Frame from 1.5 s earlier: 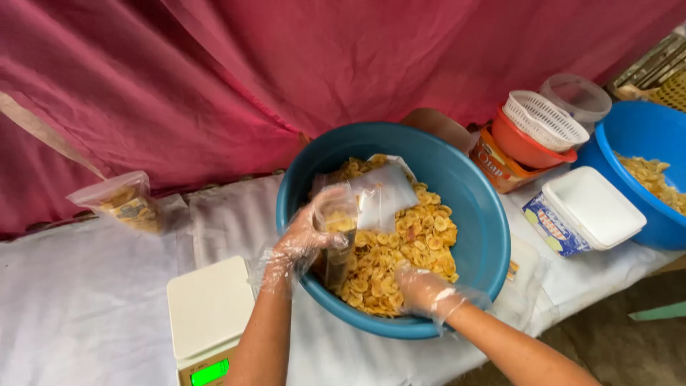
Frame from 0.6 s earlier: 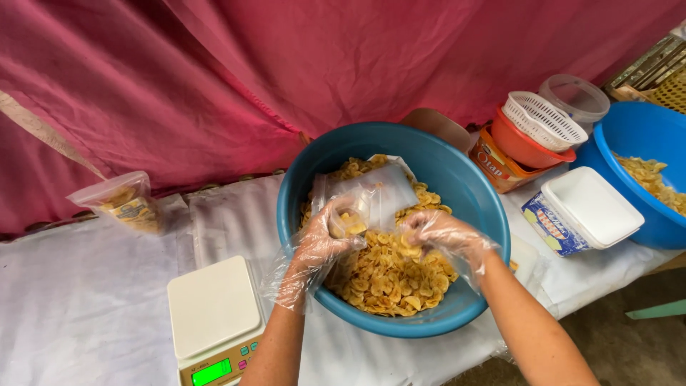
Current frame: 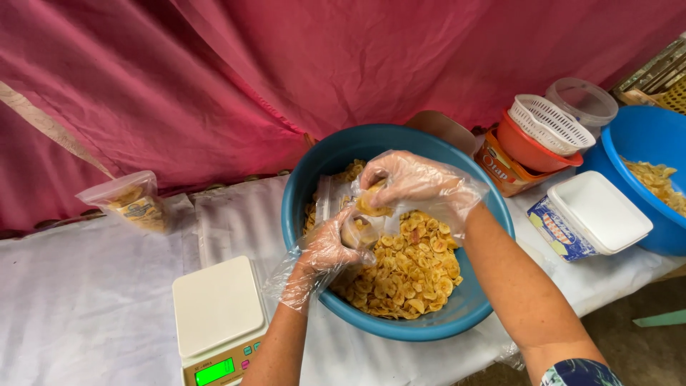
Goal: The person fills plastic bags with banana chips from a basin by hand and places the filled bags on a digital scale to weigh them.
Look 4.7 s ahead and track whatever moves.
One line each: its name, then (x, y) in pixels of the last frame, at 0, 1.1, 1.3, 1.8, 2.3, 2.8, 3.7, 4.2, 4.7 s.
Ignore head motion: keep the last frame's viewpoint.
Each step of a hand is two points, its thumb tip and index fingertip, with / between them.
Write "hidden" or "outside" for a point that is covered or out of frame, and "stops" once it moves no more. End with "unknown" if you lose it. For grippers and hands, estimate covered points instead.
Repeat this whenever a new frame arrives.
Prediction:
clear labeled bag of banana chips: (357, 234) (362, 221) (359, 224) (363, 218) (370, 214) (363, 205) (273, 215) (195, 270) (208, 271)
left hand: (366, 263)/(363, 208) (357, 252)/(357, 196) (348, 218)/(347, 212) (341, 214)/(336, 216) (355, 208)/(351, 204) (340, 196)/(337, 196) (226, 213)/(225, 200) (148, 275)/(148, 273) (172, 287)/(167, 281)
right hand: (369, 209)/(363, 198) (386, 213)/(380, 211) (391, 205)/(388, 209) (395, 205)/(392, 205) (402, 208)/(403, 212) (402, 190)/(399, 192) (313, 197)/(301, 198) (218, 258)/(209, 256) (227, 269)/(223, 256)

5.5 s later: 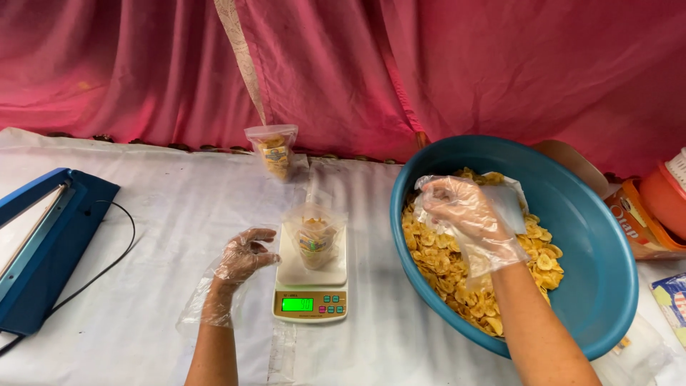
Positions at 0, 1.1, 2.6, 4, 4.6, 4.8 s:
clear labeled bag of banana chips: (315, 237) (389, 332) (314, 233) (309, 230) (313, 230) (314, 233)
left hand: (278, 260)/(273, 234) (399, 354)/(391, 310) (243, 245)/(237, 224) (330, 235)/(310, 211) (329, 237)/(309, 217) (330, 238)/(310, 218)
right hand: (423, 203)/(418, 189) (421, 338)/(416, 335) (390, 208)/(388, 186) (299, 203)/(298, 197) (305, 204)/(305, 202) (303, 205)/(304, 204)

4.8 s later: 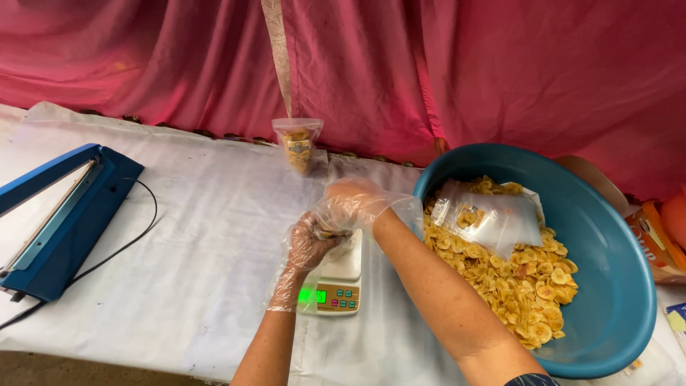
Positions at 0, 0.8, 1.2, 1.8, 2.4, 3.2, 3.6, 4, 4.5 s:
clear labeled bag of banana chips: (332, 228) (336, 230) (336, 230) (345, 243) (401, 338) (397, 343) (398, 347) stops
left hand: (348, 236)/(329, 214) (316, 248)/(302, 214) (286, 236)/(276, 214) (353, 264)/(349, 234) (405, 355)/(402, 325) (395, 349)/(400, 341) (405, 352)/(402, 345) (396, 337)/(390, 332) (405, 346)/(398, 343)
right hand: (325, 200)/(326, 199) (456, 221)/(465, 219) (490, 222)/(487, 214) (372, 244)/(365, 238) (410, 358)/(415, 330) (413, 349)/(416, 344) (413, 351)/(418, 347) stops

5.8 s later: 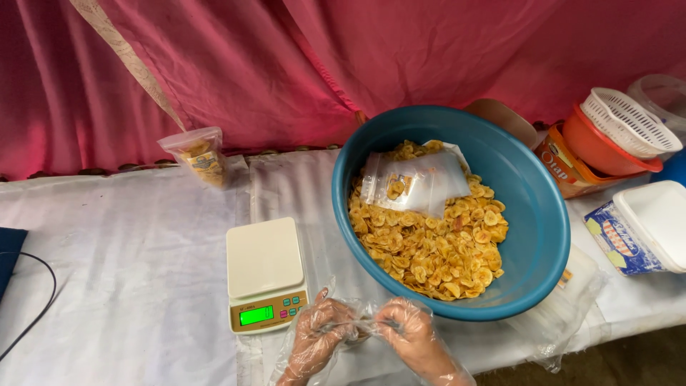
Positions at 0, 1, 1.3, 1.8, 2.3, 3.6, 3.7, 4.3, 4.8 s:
clear labeled bag of banana chips: (359, 326) (350, 328) (354, 328) (335, 306) (339, 290) (210, 193) (211, 191) (222, 181) (222, 181)
empty clear labeled zip bag: hidden hidden hidden hidden hidden hidden hidden (430, 178) (465, 167)
left hand: (355, 328)/(351, 327) (329, 324)/(322, 321) (335, 326)/(328, 322) (353, 338)/(347, 297) (334, 357)/(344, 308) (219, 207)/(212, 188) (218, 207)/(209, 186) (230, 222)/(221, 219) (384, 191)/(380, 190)
right hand: (379, 326)/(380, 315) (381, 333)/(385, 328) (376, 331)/(381, 328) (357, 246)/(360, 250) (340, 224)/(343, 224) (487, 222)/(484, 217) (480, 215)/(476, 208) (468, 173)/(469, 180) (526, 167)/(518, 163)

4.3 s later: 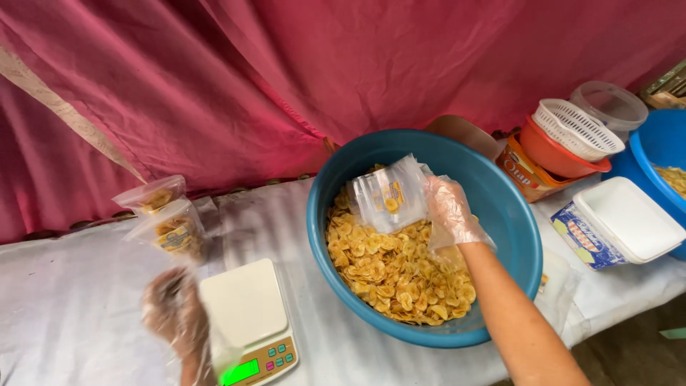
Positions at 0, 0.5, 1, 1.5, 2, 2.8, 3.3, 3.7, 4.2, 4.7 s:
empty clear labeled zip bag: (390, 195) (420, 186) (381, 239) (384, 249) (386, 243) (379, 238) (386, 241) (390, 239) (393, 244) (416, 249)
left hand: (188, 277)/(177, 276) (345, 221)/(342, 219) (377, 252)/(376, 259) (403, 272)/(393, 264) (393, 258)/(392, 258) (390, 259)/(380, 263) (388, 276)/(389, 269) (386, 258)/(377, 260) (386, 253)/(372, 244) (422, 284)/(414, 212)
right hand: (425, 186)/(427, 193) (474, 180)/(467, 177) (405, 251)/(398, 237) (390, 255)/(383, 256) (395, 251)/(386, 260) (392, 257)/(391, 258) (387, 256)/(391, 256) (395, 244)/(399, 245) (407, 248)/(401, 247) (416, 249)/(409, 238)

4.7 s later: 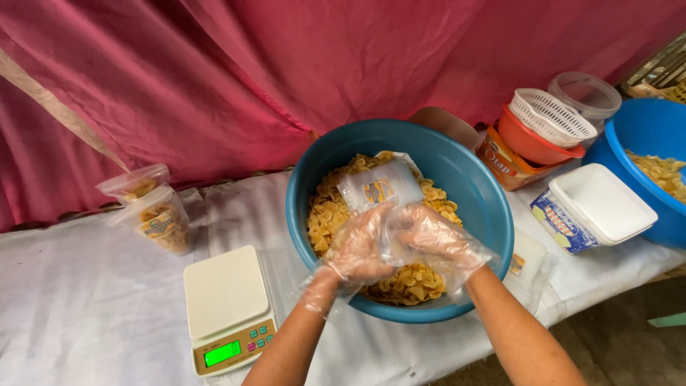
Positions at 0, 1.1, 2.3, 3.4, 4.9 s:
empty clear labeled zip bag: (392, 234) (391, 238) (392, 215) (370, 223) (338, 216)
left hand: (397, 267)/(391, 198) (379, 251)/(406, 218) (356, 220)/(365, 213) (335, 207)/(331, 203) (370, 229)/(323, 184)
right hand: (392, 235)/(386, 224) (398, 207)/(390, 211) (418, 189)/(408, 197) (403, 235)/(393, 236) (396, 299)/(394, 275)

